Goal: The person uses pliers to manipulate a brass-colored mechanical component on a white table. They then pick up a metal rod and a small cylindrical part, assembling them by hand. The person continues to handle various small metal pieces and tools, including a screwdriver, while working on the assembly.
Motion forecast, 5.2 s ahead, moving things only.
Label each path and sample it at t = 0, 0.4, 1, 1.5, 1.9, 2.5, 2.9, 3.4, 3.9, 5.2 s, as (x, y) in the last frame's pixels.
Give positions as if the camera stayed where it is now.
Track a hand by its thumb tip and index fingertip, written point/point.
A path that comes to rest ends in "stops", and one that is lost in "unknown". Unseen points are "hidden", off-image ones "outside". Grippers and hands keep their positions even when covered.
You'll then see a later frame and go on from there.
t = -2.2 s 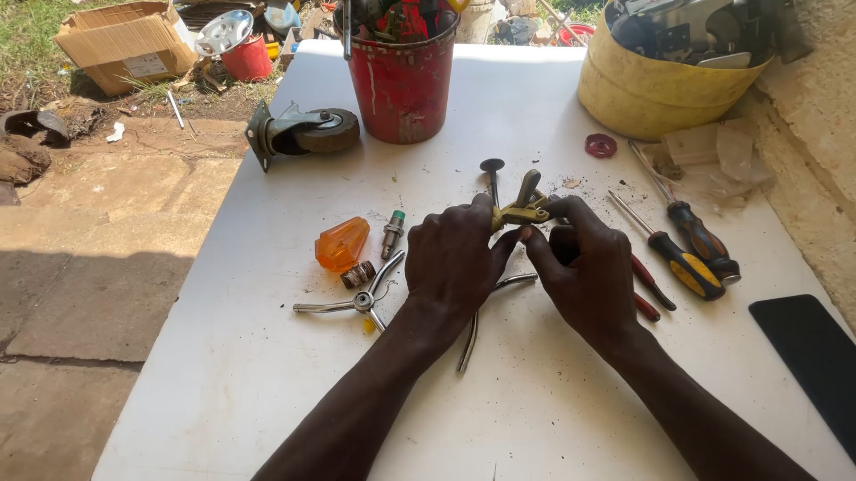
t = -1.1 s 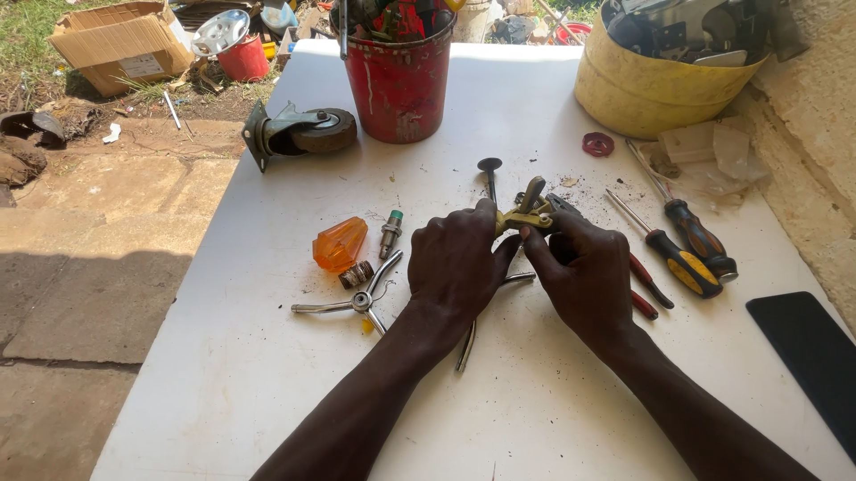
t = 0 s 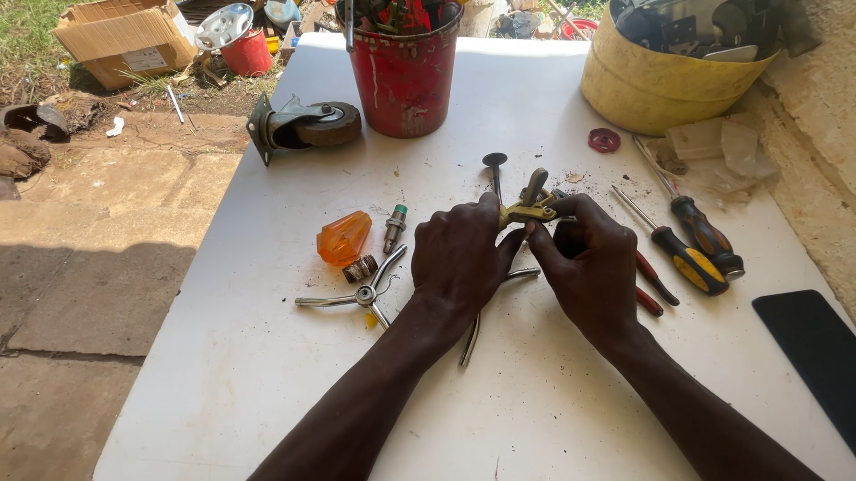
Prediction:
brass sprinkler head: (522, 211) (521, 212) (522, 210) (520, 208) (523, 209) (477, 182) (469, 173) (461, 166) (465, 172) (480, 161)
red-handled pliers: (639, 270) (639, 270) (639, 270) (639, 270) (639, 270) (597, 229) (595, 221) (584, 203) (529, 241) (501, 228)
left hand: (515, 233)/(490, 223) (516, 234)/(489, 224) (518, 234)/(491, 223) (516, 231)/(489, 221) (520, 232)/(492, 222) (493, 196)/(467, 216) (495, 189)/(462, 215) (489, 180)/(459, 206) (488, 191)/(459, 208) (500, 192)/(498, 184)
right hand: (533, 225)/(542, 217) (530, 224)/(543, 219) (532, 218)/(533, 226) (531, 222)/(530, 228) (535, 221)/(530, 232) (585, 245)/(599, 224) (586, 235)/(606, 211) (564, 228)/(578, 247) (563, 261)/(537, 299) (521, 243)/(518, 299)

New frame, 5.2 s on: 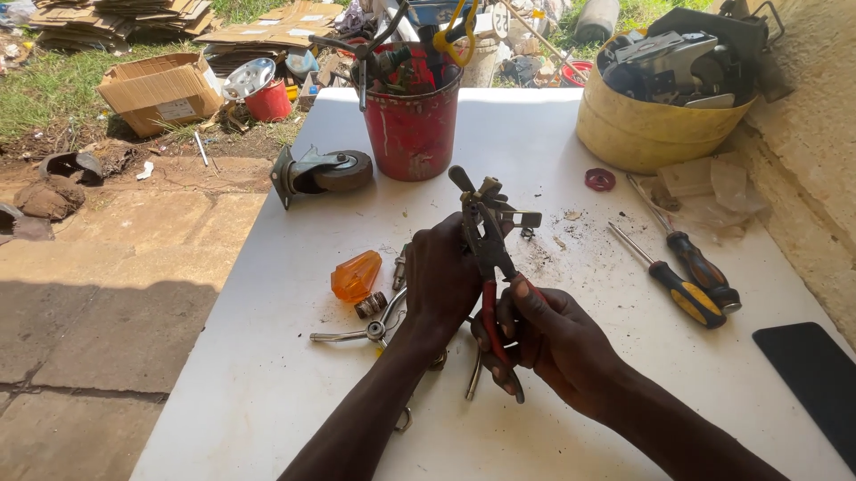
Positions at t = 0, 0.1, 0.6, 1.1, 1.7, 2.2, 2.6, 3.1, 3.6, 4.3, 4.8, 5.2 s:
brass sprinkler head: (479, 207) (480, 210) (477, 232) (469, 229) (482, 220) (474, 236) (475, 242) (470, 238) (482, 232) (478, 233) (482, 240) (476, 240)
red-handled pliers: (496, 271) (497, 273) (531, 281) (511, 282) (506, 274) (521, 285) (523, 290) (520, 290) (507, 283) (511, 283) stops
left hand: (497, 235)/(497, 228) (489, 247)/(498, 233) (489, 250)/(460, 260) (479, 242)/(457, 259) (492, 245)/(480, 263) (483, 250)/(455, 266) (484, 261)/(456, 272) (478, 255)/(454, 267) (490, 248)/(469, 263) (495, 247)/(458, 264) (493, 258)/(464, 269) (486, 261)/(450, 266)
right hand: (517, 284)/(517, 336) (517, 283)/(513, 334) (562, 283)/(557, 339) (536, 279)/(552, 335) (519, 281)/(529, 333) (541, 291)/(546, 345) (551, 295)/(557, 351) (544, 281)/(498, 321) (520, 294)/(505, 343) (522, 296)/(487, 333) (534, 296)/(491, 334) (535, 280)/(495, 351)

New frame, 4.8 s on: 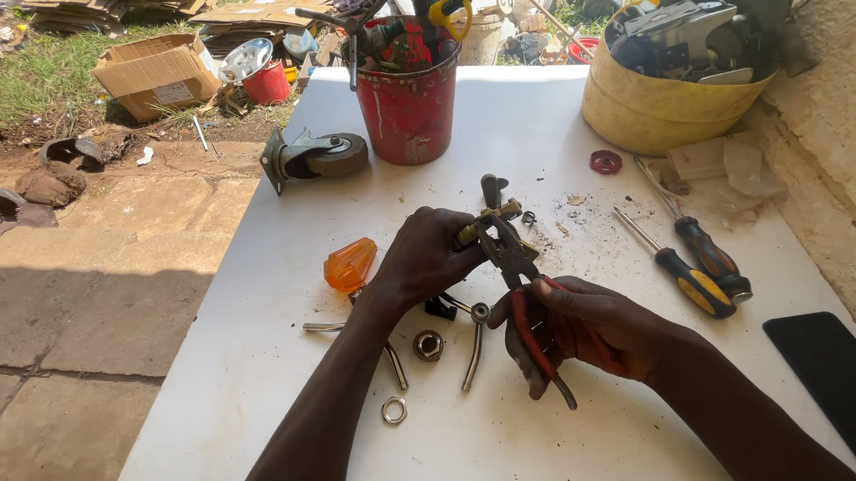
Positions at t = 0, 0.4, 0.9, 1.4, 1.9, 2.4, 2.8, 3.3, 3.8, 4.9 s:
brass sprinkler head: (481, 226) (475, 226) (474, 224) (464, 221) (467, 223) (469, 223) (475, 220) (430, 196) (434, 205) (430, 217)
red-handled pliers: (520, 274) (517, 275) (512, 274) (502, 272) (501, 276) (495, 283) (500, 275) (560, 234) stops
left hand: (493, 245)/(463, 257) (486, 248)/(448, 254) (482, 241)/(445, 254) (477, 239)/(444, 255) (474, 240)/(454, 256) (470, 241)/(467, 257) (488, 236)/(469, 253) (426, 162)/(438, 222) (424, 160)/(457, 228) (406, 168)/(445, 225)
right hand: (535, 287)/(490, 325) (537, 269)/(494, 343) (532, 268)/(481, 331) (529, 276)/(473, 330) (514, 290)/(508, 358) (495, 312)/(492, 363) (508, 304)/(471, 343) (563, 263)/(492, 278) (552, 251)/(518, 266) (556, 258)/(539, 236)

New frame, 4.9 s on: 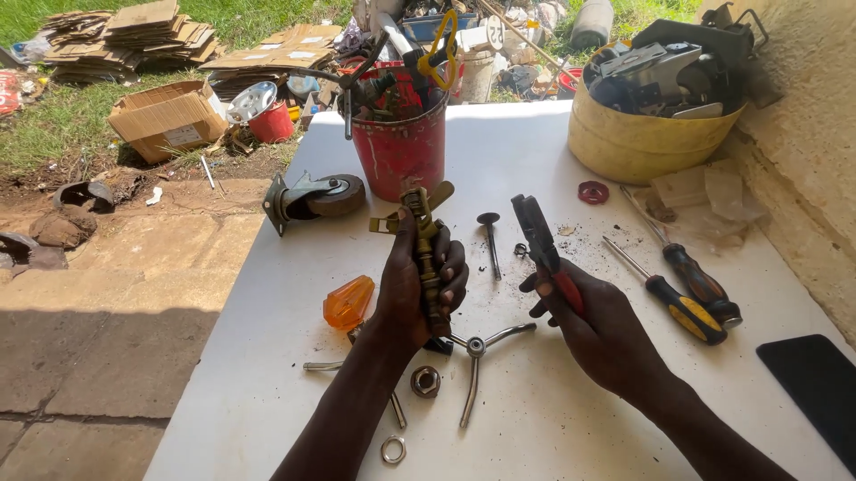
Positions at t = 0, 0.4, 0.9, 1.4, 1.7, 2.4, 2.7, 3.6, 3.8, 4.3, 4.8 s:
brass sprinkler head: (425, 251) (458, 270) (469, 282) (474, 280) (478, 282) (483, 286) (507, 301) (488, 293) stops
red-handled pliers: (550, 262) (540, 272) (531, 271) (546, 266) (553, 270) (551, 277) (578, 278) (558, 267) (565, 270) (560, 278) (559, 280)
left hand: (402, 207)/(439, 258) (437, 222)/(469, 276) (453, 232)/(481, 285) (460, 231)/(478, 292) (471, 232)/(481, 294) (463, 234)/(485, 308) (501, 246)/(501, 325) (479, 234)/(485, 303) (489, 239)/(494, 306) (488, 239)/(499, 300) (489, 241)/(495, 296)
right hand: (546, 286)/(530, 265) (541, 290)/(556, 304) (542, 294)/(540, 268) (558, 282)/(564, 277) (552, 287)/(564, 260) (555, 279)/(555, 263) (580, 263)/(577, 254) (561, 262)/(559, 244) (566, 269)/(566, 250) (552, 286)/(557, 264) (558, 287)/(561, 276)

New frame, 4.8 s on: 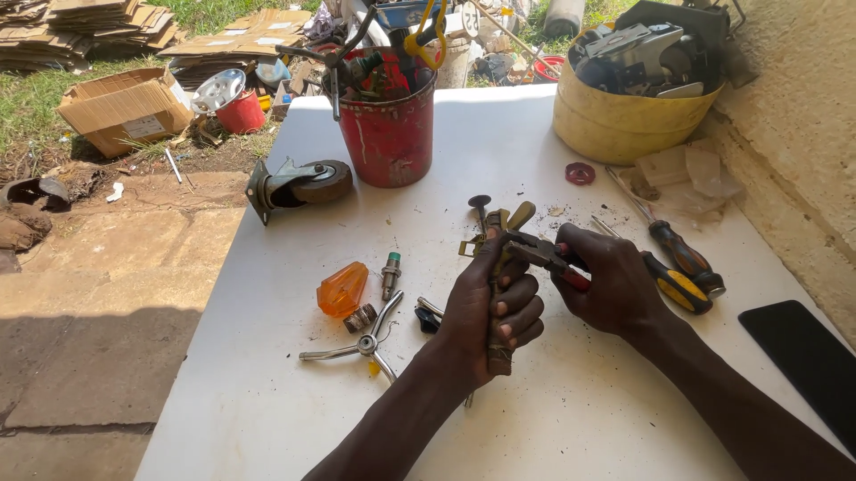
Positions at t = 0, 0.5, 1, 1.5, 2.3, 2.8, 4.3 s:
brass sprinkler head: (496, 278) (492, 278) (468, 259) (466, 236) (490, 212) (533, 232) (500, 132)
red-handled pliers: (556, 262) (548, 263) (577, 251) (595, 245) (588, 262) stops
left hand: (491, 225)/(499, 279) (483, 224)/(494, 273) (457, 217)/(483, 251) (475, 221)/(491, 213) (498, 242)/(485, 183) (517, 269)/(501, 196) (473, 215)/(422, 157)
right hand: (555, 270)/(558, 258) (548, 270)/(553, 263) (551, 246)/(545, 205) (589, 263)/(604, 252) (544, 275)/(538, 249) (572, 248)/(556, 239) (517, 136)/(522, 125)

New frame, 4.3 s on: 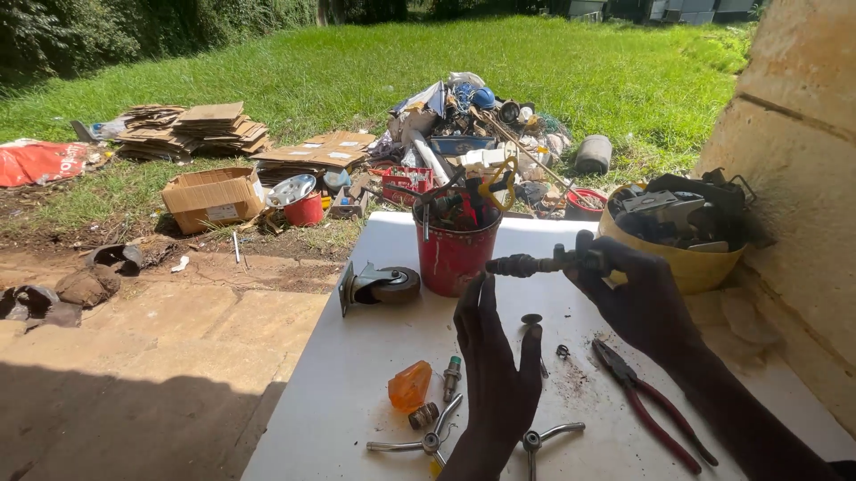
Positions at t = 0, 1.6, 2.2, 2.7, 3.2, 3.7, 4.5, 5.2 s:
orange plastic lens cover: (409, 385) (409, 385) (409, 385) (409, 385) (406, 382) (400, 343) (472, 180) hidden
right hand: (569, 268)/(572, 260) (471, 196)/(465, 184) (475, 333)/(464, 334) (545, 388)/(531, 383) (540, 396)/(523, 382) (546, 391)/(529, 378) (544, 380)/(525, 352) (541, 381)/(524, 368)

